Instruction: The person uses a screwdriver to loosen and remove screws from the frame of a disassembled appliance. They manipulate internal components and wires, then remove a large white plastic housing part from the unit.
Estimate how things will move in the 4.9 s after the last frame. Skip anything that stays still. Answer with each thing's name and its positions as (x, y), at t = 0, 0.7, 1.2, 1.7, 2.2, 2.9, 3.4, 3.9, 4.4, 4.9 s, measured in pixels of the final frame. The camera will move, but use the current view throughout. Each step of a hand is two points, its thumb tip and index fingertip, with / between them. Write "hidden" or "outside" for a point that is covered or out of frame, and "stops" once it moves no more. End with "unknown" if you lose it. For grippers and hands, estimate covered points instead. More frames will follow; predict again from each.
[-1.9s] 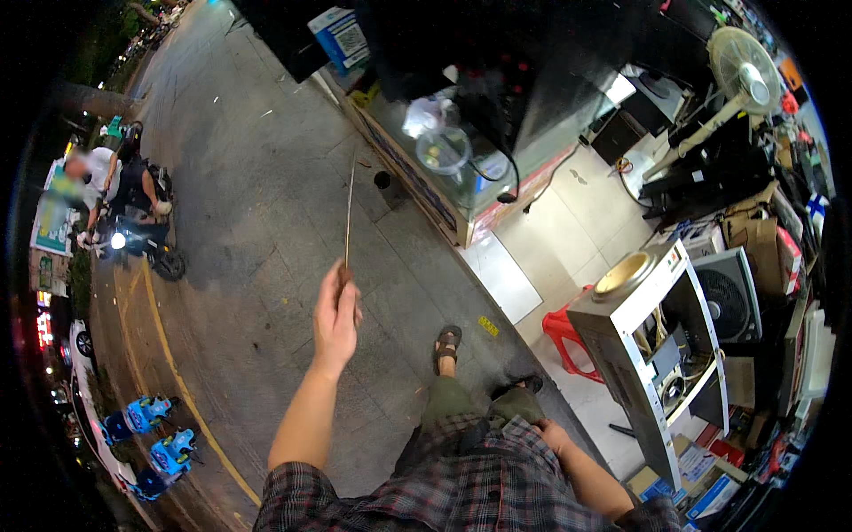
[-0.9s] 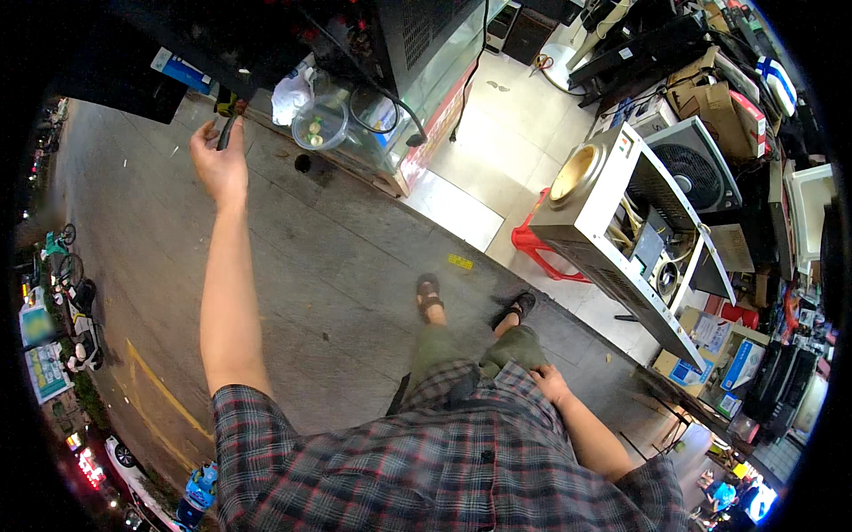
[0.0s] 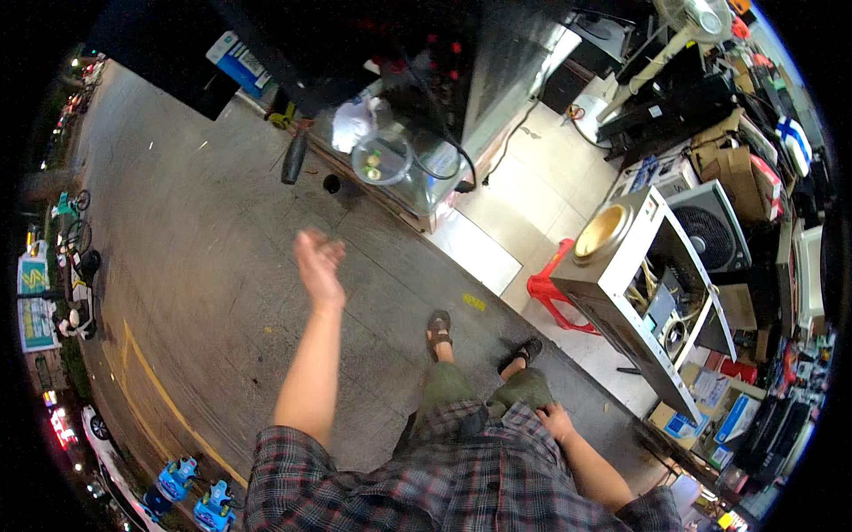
left hand: (301, 237)/(317, 232) (383, 394)/(382, 387) (355, 377)/(350, 364) (483, 357)/(479, 341) (484, 368)/(479, 359) (566, 404)/(555, 403) (561, 402)/(553, 400) (570, 396)/(559, 394) (555, 444)/(550, 446) (535, 435)/(534, 437)
right hand: (537, 412)/(540, 409) (540, 399)/(545, 393) (524, 409)/(526, 405) (564, 450)/(558, 447) (576, 453)/(572, 453) (615, 459)/(610, 458) (634, 446)/(631, 444) (717, 394)/(715, 391) (782, 356)/(780, 349) (806, 321)/(804, 317)

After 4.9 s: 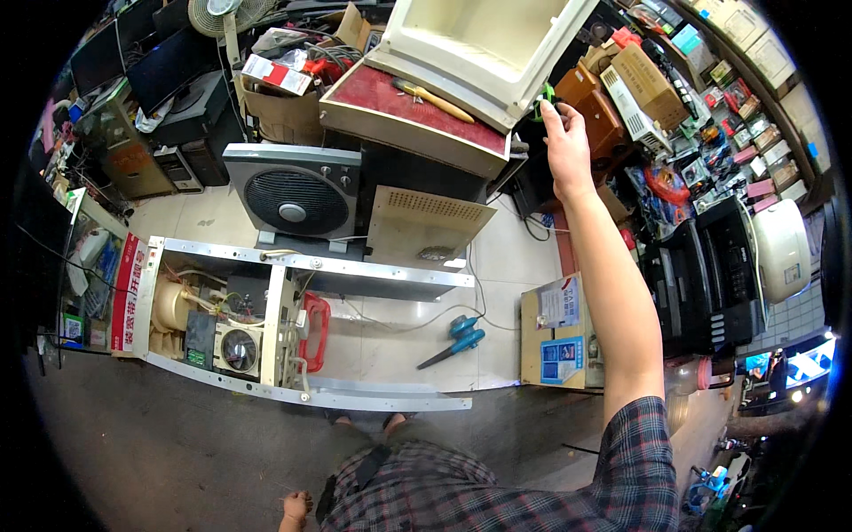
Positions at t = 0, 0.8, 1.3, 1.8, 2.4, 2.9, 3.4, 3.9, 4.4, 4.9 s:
large white plastic housing: (479, 43) (501, 24) (510, 23) (539, 40) (693, 172) (674, 358) (578, 343) (533, 346) (531, 342) (540, 351)
left hand: (303, 492)/(307, 494) (329, 528)/(328, 527) (326, 525)/(325, 521) (314, 492)/(306, 487) (526, 336)/(505, 272) (578, 362)/(582, 359) (535, 433)/(517, 418) (510, 419)/(505, 409) (511, 428)/(501, 417) (521, 440)/(504, 430)
right hand: (545, 106)/(556, 109) (523, 53)/(535, 61) (535, 58)/(541, 57) (567, 70)/(576, 67) (732, 229)/(737, 214) (684, 413)/(688, 406) (606, 458)/(618, 456) (633, 472)/(628, 447) (568, 454)/(576, 444) (578, 447)/(583, 435)

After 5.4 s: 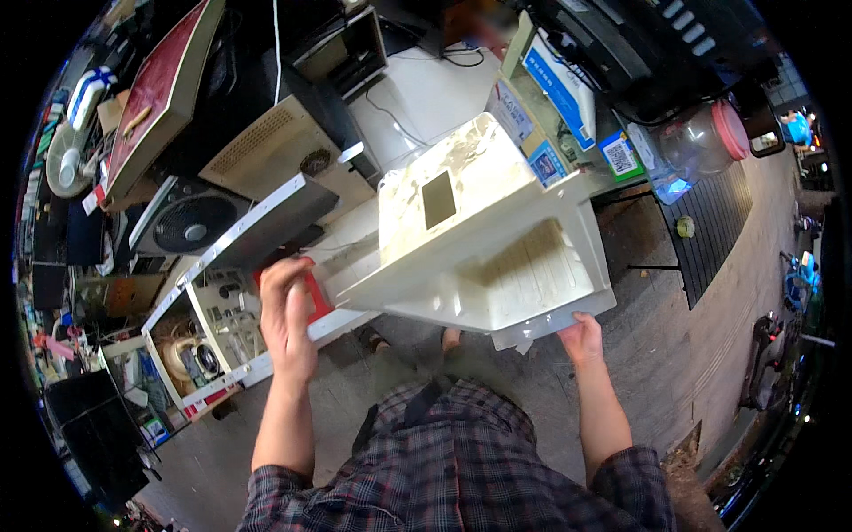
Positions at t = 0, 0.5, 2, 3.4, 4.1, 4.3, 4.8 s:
large white plastic housing: (482, 239) (481, 254) (473, 256) (504, 229) (525, 262) (512, 261) (514, 220)
strip of clear tape: hidden hidden (407, 223) (395, 197) (360, 226) (336, 233) (288, 230)
left hand: (296, 291)/(304, 267) (345, 243)/(350, 236) (430, 376)/(428, 350) (311, 211)/(334, 222) (344, 216)/(354, 208) (311, 212)/(320, 199) (234, 233)/(249, 219)
right hand: (578, 315)/(569, 294) (570, 310)/(558, 290) (600, 219)/(587, 218) (604, 184)/(585, 183) (618, 205)/(600, 202) (617, 202)/(599, 198) (628, 193)/(610, 189)

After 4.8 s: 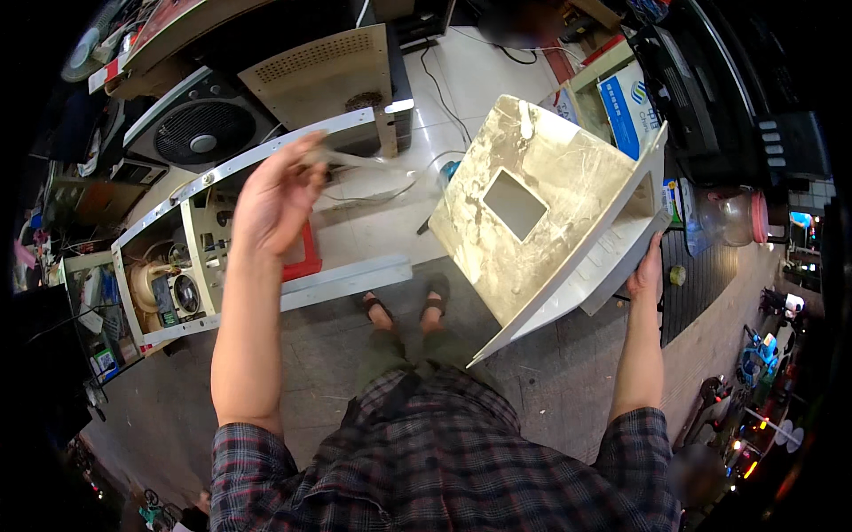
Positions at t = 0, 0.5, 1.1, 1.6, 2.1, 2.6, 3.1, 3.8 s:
large white plastic housing: (549, 223) (555, 227) (549, 226) (551, 218) (547, 212) (577, 210) (546, 215) (500, 226)
strip of clear tape: (366, 164) (390, 318) (428, 328) (445, 320) (469, 338) (511, 297) hidden hidden
left hand: (296, 146)/(315, 136) (326, 360)/(333, 347) (418, 314)/(424, 298) (420, 326)/(430, 348) (444, 313)/(451, 297) (476, 313)/(505, 263) (478, 321)/(488, 306) (457, 342)/(456, 336)
right hand: (659, 234)/(641, 224) (638, 241)/(619, 229) (638, 212)/(615, 200) (619, 236)/(596, 225) (609, 243)/(585, 231) (612, 254)/(590, 242) stops

